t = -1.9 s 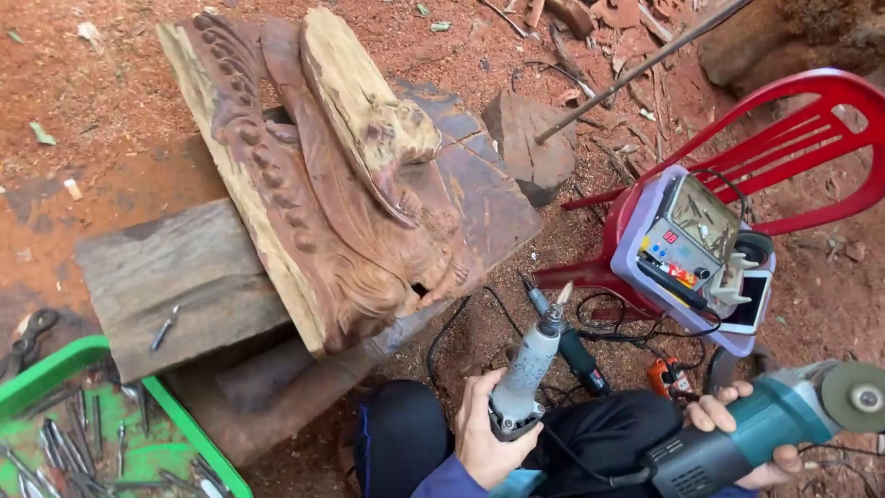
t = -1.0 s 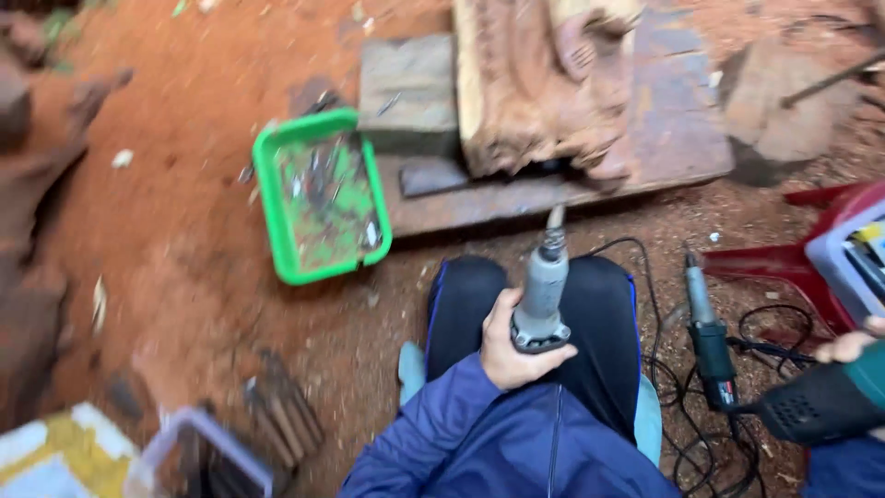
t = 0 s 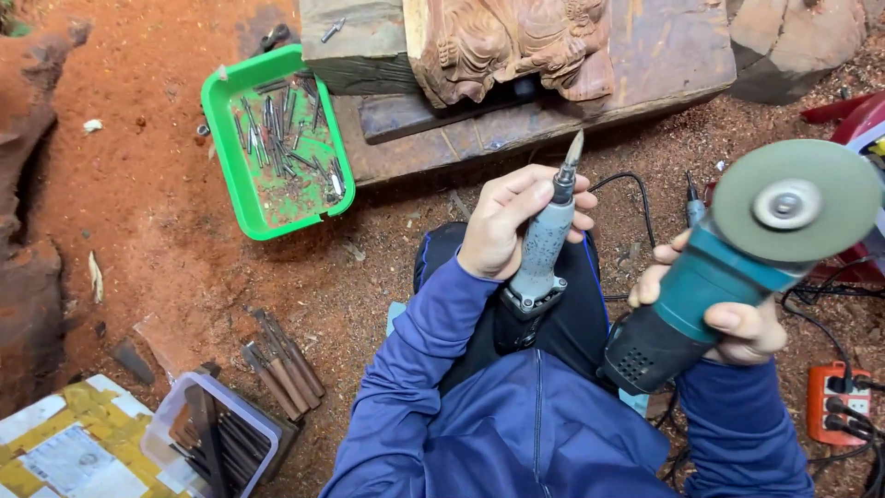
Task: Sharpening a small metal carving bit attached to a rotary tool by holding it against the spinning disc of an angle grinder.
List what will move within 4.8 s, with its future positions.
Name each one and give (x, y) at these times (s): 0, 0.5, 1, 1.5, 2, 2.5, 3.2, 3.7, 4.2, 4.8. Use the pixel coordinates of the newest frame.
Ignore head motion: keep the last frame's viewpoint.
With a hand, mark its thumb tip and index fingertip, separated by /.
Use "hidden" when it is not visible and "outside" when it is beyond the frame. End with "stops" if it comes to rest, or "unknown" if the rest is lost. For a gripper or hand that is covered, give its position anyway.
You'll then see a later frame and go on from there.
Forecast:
teal angle grinder: (712, 281) (654, 263) (637, 259) (614, 265) (615, 263) (615, 261) (615, 260) (619, 253) (622, 259) (620, 251)
left hand: (550, 187)/(582, 184) (560, 201)/(579, 195) (530, 212)/(549, 209) (529, 212)/(545, 208) (533, 212)/(545, 206) (533, 216)/(544, 209) stops
right hand: (719, 317)/(676, 244) (641, 291)/(625, 217) (620, 303)/(603, 223) (587, 309)/(571, 246) (577, 307)/(577, 248) (579, 307)/(583, 249) (580, 304)/(585, 240) (585, 298)/(591, 231) (589, 303)/(598, 235) (585, 306)/(596, 231)

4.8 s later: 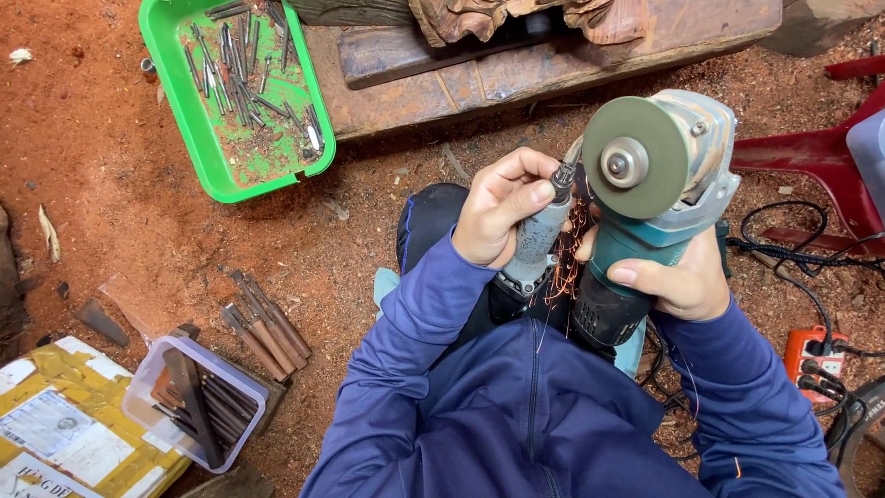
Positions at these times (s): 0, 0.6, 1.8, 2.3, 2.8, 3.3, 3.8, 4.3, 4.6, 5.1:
teal angle grinder: (642, 232) (638, 242) (640, 234) (669, 222) (651, 243) (640, 246) (638, 246) (638, 243) (639, 243) (645, 238)
right hand: (597, 292)/(615, 208) (599, 288)/(612, 208) (611, 272)/(597, 218) (640, 270)/(620, 196) (633, 284)/(608, 218) (617, 286)/(607, 201) (614, 285)/(599, 209) (615, 282)/(602, 198) (615, 280)/(598, 206) (618, 277)/(597, 216)

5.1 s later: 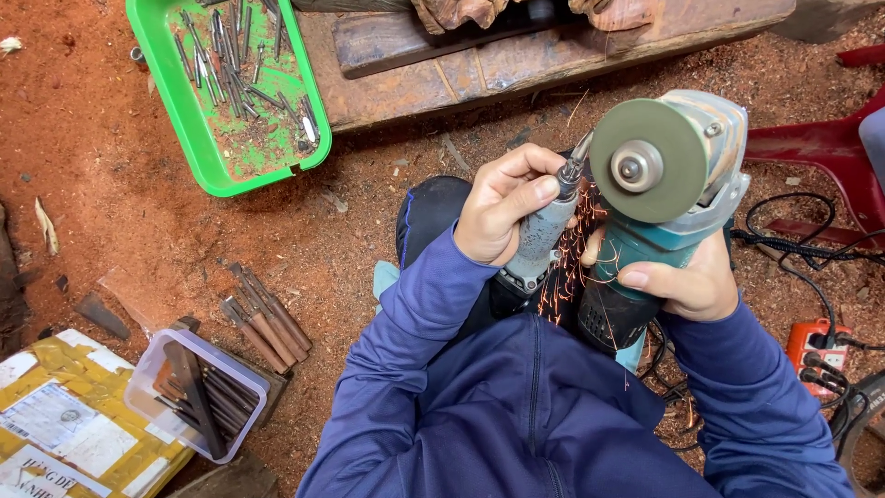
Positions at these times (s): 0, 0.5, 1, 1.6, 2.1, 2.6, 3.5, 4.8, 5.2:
teal angle grinder: (650, 235) (651, 238) (644, 244) (643, 243) (647, 241) (649, 236) (649, 242) (648, 241) (687, 230)
right hand: (621, 276)/(601, 212) (624, 281)/(609, 194) (621, 283)/(607, 205) (620, 282)/(611, 198) (618, 280)/(602, 212) (620, 277)/(602, 210) (621, 280)/(605, 222) (618, 287)/(612, 212) (668, 277)/(634, 202)

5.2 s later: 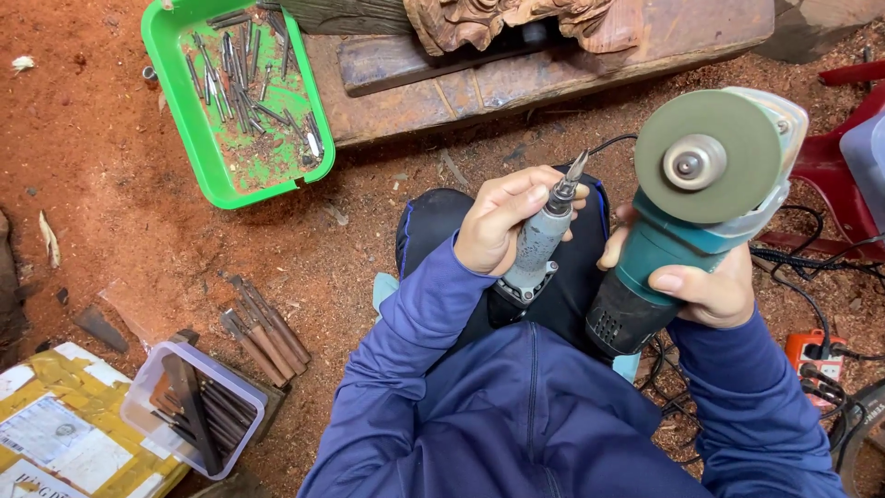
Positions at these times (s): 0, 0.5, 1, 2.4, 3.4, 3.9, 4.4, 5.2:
teal angle grinder: (678, 235) (650, 252) (638, 257) (643, 252) (643, 250) (640, 255) (645, 250) (640, 256)
right hand: (661, 281)/(627, 210) (631, 295)/(610, 221) (605, 305)/(602, 229) (602, 300)/(609, 222) (615, 297)/(628, 213) (619, 288)/(627, 210) (606, 299)/(611, 223) (604, 306)/(610, 235)

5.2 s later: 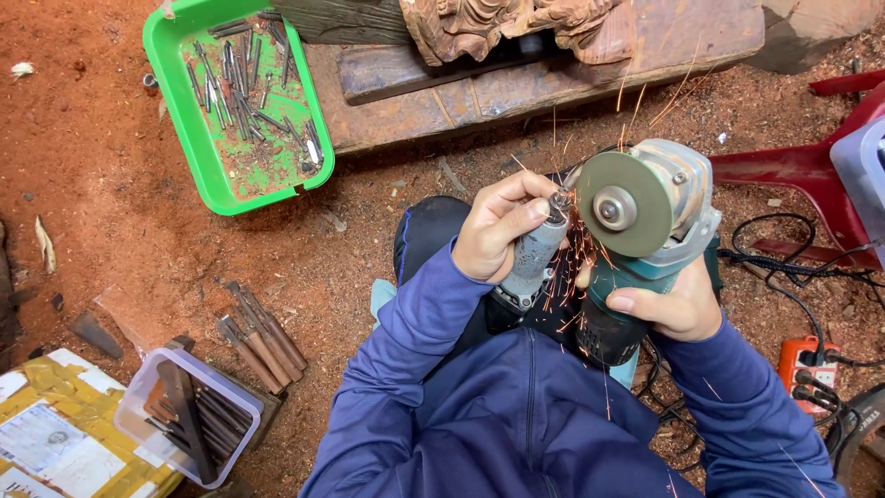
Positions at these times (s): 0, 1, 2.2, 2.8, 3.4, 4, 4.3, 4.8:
teal angle grinder: (635, 264) (632, 266) (688, 245) (681, 249) (644, 264) (628, 269) (632, 268) (635, 268)
right hand: (600, 313)/(606, 244) (604, 315)/(596, 249) (687, 288)/(645, 212) (679, 291)/(635, 220) (628, 301)/(602, 238) (596, 315)/(598, 241) (595, 316)/(600, 244) (602, 317)/(611, 246)

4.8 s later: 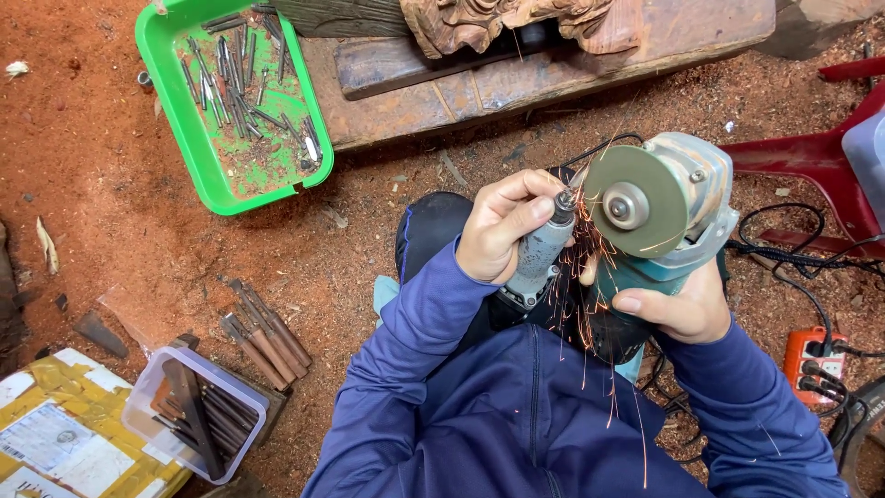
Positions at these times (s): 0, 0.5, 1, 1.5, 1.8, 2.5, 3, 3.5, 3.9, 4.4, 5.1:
right hand: (609, 314)/(618, 242) (615, 303)/(601, 251) (618, 303)/(608, 227) (619, 306)/(615, 210) (629, 294)/(627, 210) (642, 307)/(626, 222) (621, 310)/(612, 221) (611, 319)/(608, 240) (606, 319)/(601, 254) (608, 313)/(618, 241) (605, 314)/(600, 250)

